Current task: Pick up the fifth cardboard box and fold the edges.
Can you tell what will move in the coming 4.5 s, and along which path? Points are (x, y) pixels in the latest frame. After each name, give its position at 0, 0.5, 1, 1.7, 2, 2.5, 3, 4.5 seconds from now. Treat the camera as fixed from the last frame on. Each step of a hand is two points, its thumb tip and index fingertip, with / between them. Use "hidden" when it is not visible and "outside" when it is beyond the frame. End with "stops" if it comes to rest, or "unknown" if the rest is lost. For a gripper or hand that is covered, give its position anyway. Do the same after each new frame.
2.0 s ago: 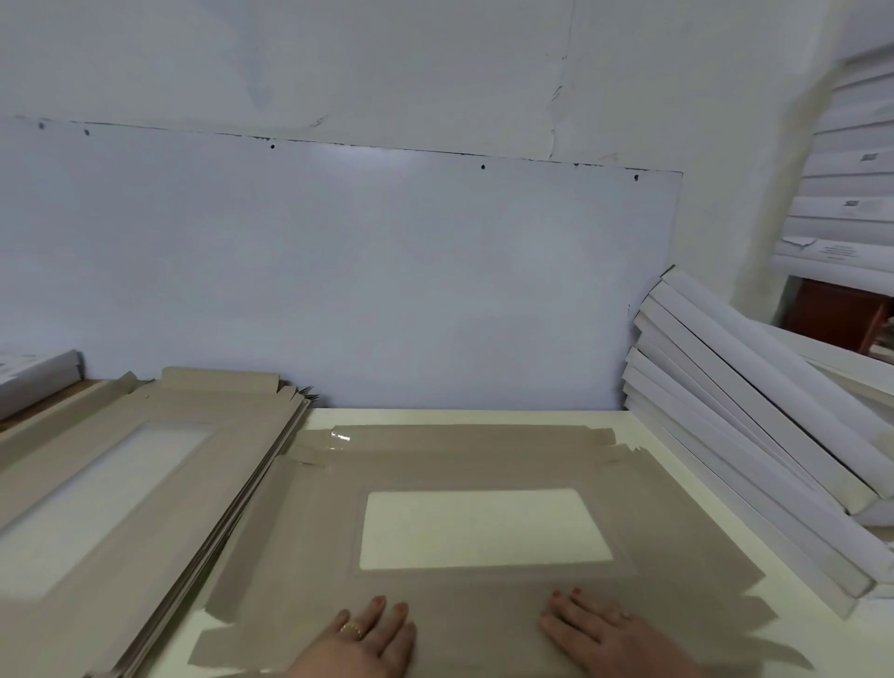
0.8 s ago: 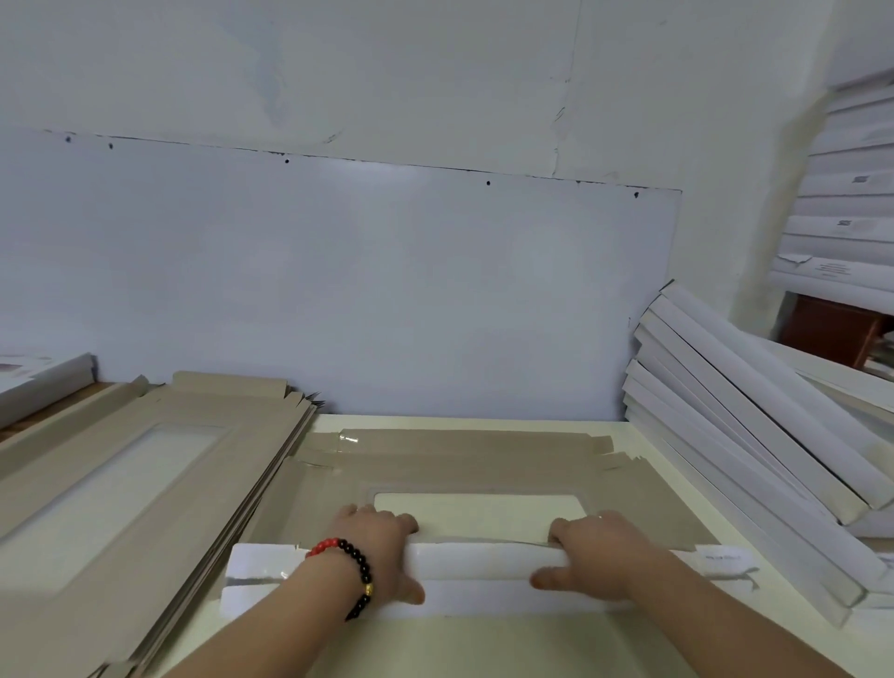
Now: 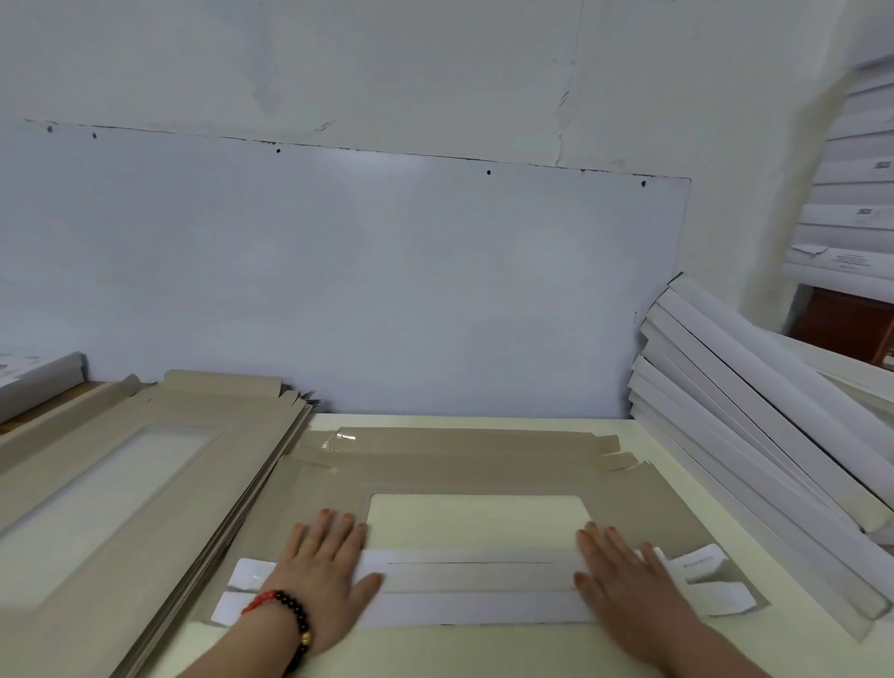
brown cardboard box blank with window: (483, 527) (484, 531) (484, 539) stops
left hand: (377, 567)/(362, 513) (368, 603)/(353, 521) (353, 589)/(370, 575) (468, 622)/(430, 605) (474, 609)/(460, 550) (359, 597)/(353, 536) (343, 642)/(348, 583) (412, 589)/(405, 595)
right hand: (579, 568)/(579, 521) (622, 586)/(630, 501) (630, 603)/(631, 593) (485, 611)/(515, 605) (476, 663)/(483, 615) (629, 594)/(621, 540) (654, 633)/(646, 606) (542, 586)/(541, 586)

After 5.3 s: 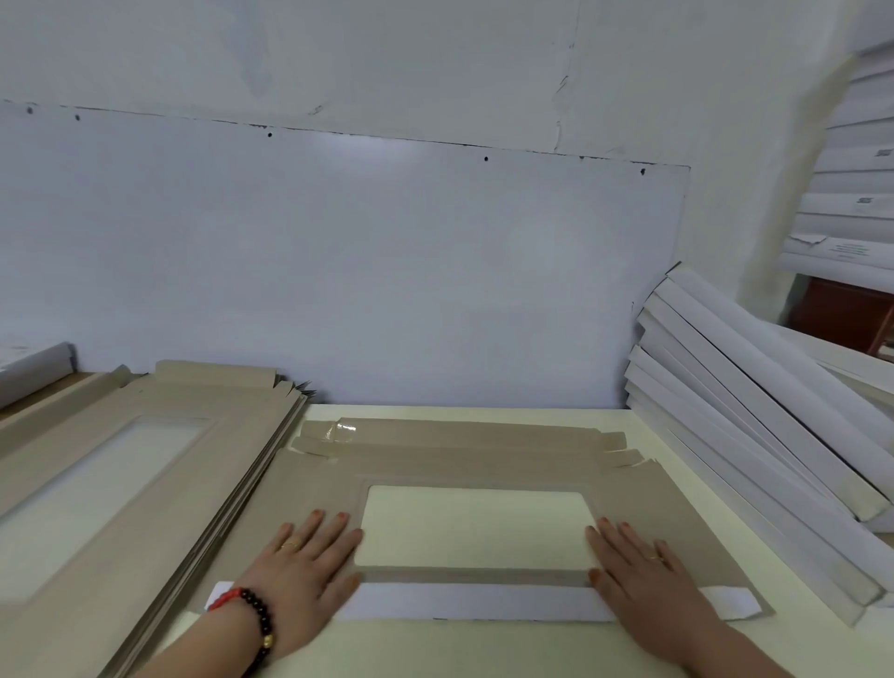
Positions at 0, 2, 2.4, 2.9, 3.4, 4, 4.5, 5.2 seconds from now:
brown cardboard box blank with window: (479, 524) (510, 528) (507, 557) (525, 522) (516, 541) stops
left hand: (354, 569)/(357, 517) (399, 590)/(411, 537) (382, 552)/(418, 509) (482, 639)/(481, 589) (403, 625)/(409, 609) (423, 549)/(425, 536) (414, 550)/(417, 512) (361, 597)/(381, 586)
right hand: (592, 565)/(587, 520) outside/(569, 677) (640, 629)/outside (583, 610)/(553, 569) (579, 659)/(549, 636) (531, 574)/(540, 544) (564, 560)/(563, 507) (695, 640)/(655, 585)

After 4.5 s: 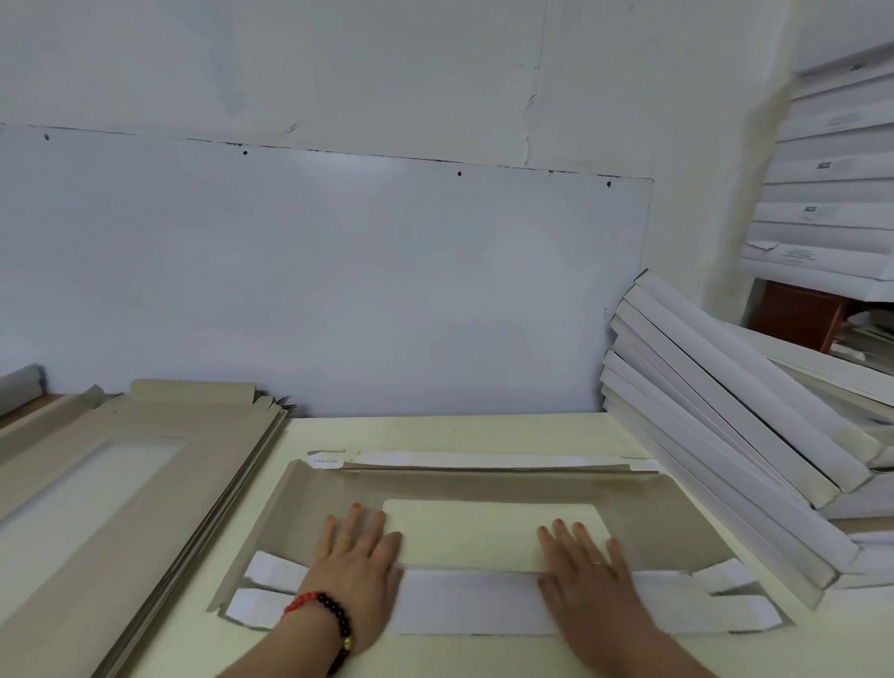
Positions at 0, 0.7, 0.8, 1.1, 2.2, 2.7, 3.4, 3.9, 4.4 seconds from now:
brown cardboard box blank with window: (496, 538) (495, 540) (496, 540) (497, 541) (473, 525) stops
left hand: (396, 559)/(399, 522) (344, 608)/(364, 597) (363, 567)/(384, 548) (390, 614)/(378, 524) (415, 587)/(409, 581) (411, 584)/(404, 530) (368, 671)/(358, 649) (380, 578)/(387, 570) (416, 593)/(411, 539)
right hand: (543, 561)/(541, 510) (670, 632)/(631, 581) (663, 637)/(624, 567) (627, 548)/(602, 542) (490, 587)/(501, 585) (497, 574)/(500, 522) (597, 668)/(578, 598) (536, 567)/(528, 566) (511, 557)/(509, 514)

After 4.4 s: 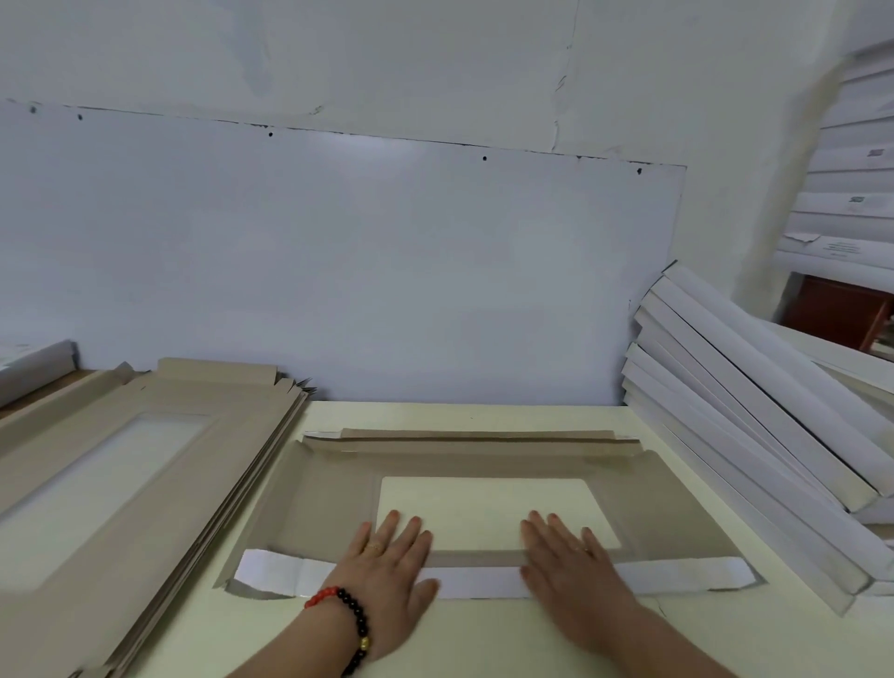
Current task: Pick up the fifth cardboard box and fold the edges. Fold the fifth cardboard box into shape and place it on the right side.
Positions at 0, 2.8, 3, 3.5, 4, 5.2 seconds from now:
brown cardboard box blank with window: (492, 513) (493, 525) (493, 524) (495, 507) (486, 490) (492, 484)
left hand: (433, 576)/(429, 524) (408, 676)/(405, 659) outside (416, 615)/(388, 619) (495, 584)/(491, 516) (443, 551)/(433, 511)
right hand: (529, 546)/(527, 503) outside (604, 657)/(574, 636) (559, 590)/(548, 578) (542, 606)/(529, 547) (580, 548)/(576, 508)

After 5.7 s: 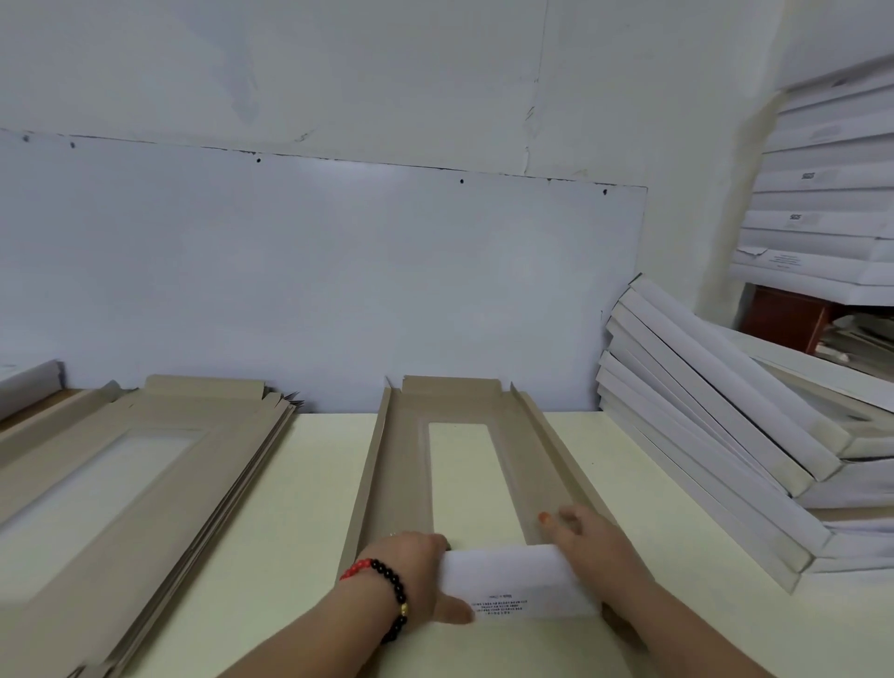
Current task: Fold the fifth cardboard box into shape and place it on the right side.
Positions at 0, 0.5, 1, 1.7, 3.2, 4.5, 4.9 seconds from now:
brown cardboard box blank with window: (474, 489) (473, 495) (471, 492) (471, 494) (459, 509) (492, 512) (481, 514)
left hand: (476, 614)/(445, 560) (476, 594)/(466, 544) (435, 580)/(435, 528) (423, 577)/(438, 563) (446, 624)/(461, 613) (438, 564)/(438, 568) (341, 613)/(355, 593)
right hand: (543, 515)/(555, 507) (482, 575)/(476, 525) (555, 605)/(555, 580) (551, 576)/(528, 575) (487, 621)/(477, 619) (534, 601)/(510, 599) outside/(672, 637)

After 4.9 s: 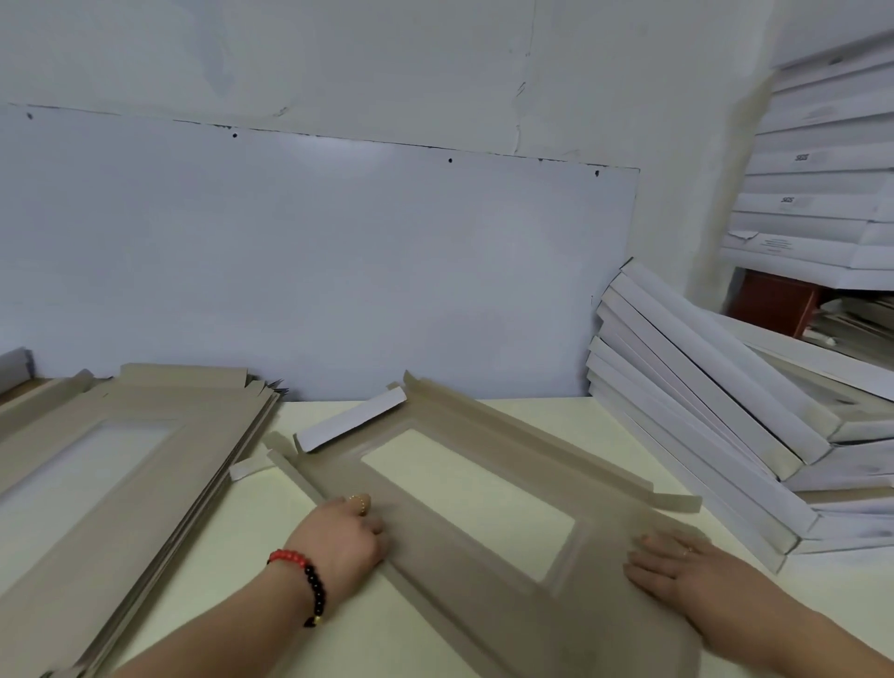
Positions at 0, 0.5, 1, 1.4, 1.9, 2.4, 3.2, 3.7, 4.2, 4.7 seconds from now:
brown cardboard box blank with window: (471, 502) (471, 489) (468, 487) stops
left hand: (328, 605)/(342, 585) (468, 626)/(477, 589) (428, 609)/(438, 600) (444, 569)/(430, 562) (429, 573)/(432, 512) (404, 583)/(417, 528) (471, 610)/(454, 618) (439, 578)/(448, 557) (440, 641)/(432, 649) (452, 587)/(449, 580)
right hand: (732, 673)/(661, 620) (581, 664)/(612, 663) (590, 616)/(561, 604) (527, 566)/(553, 535) (473, 580)/(469, 529) (582, 545)/(555, 497) (533, 599)/(538, 569) (521, 579)/(522, 578) (570, 623)/(563, 613) (498, 563)/(505, 572)

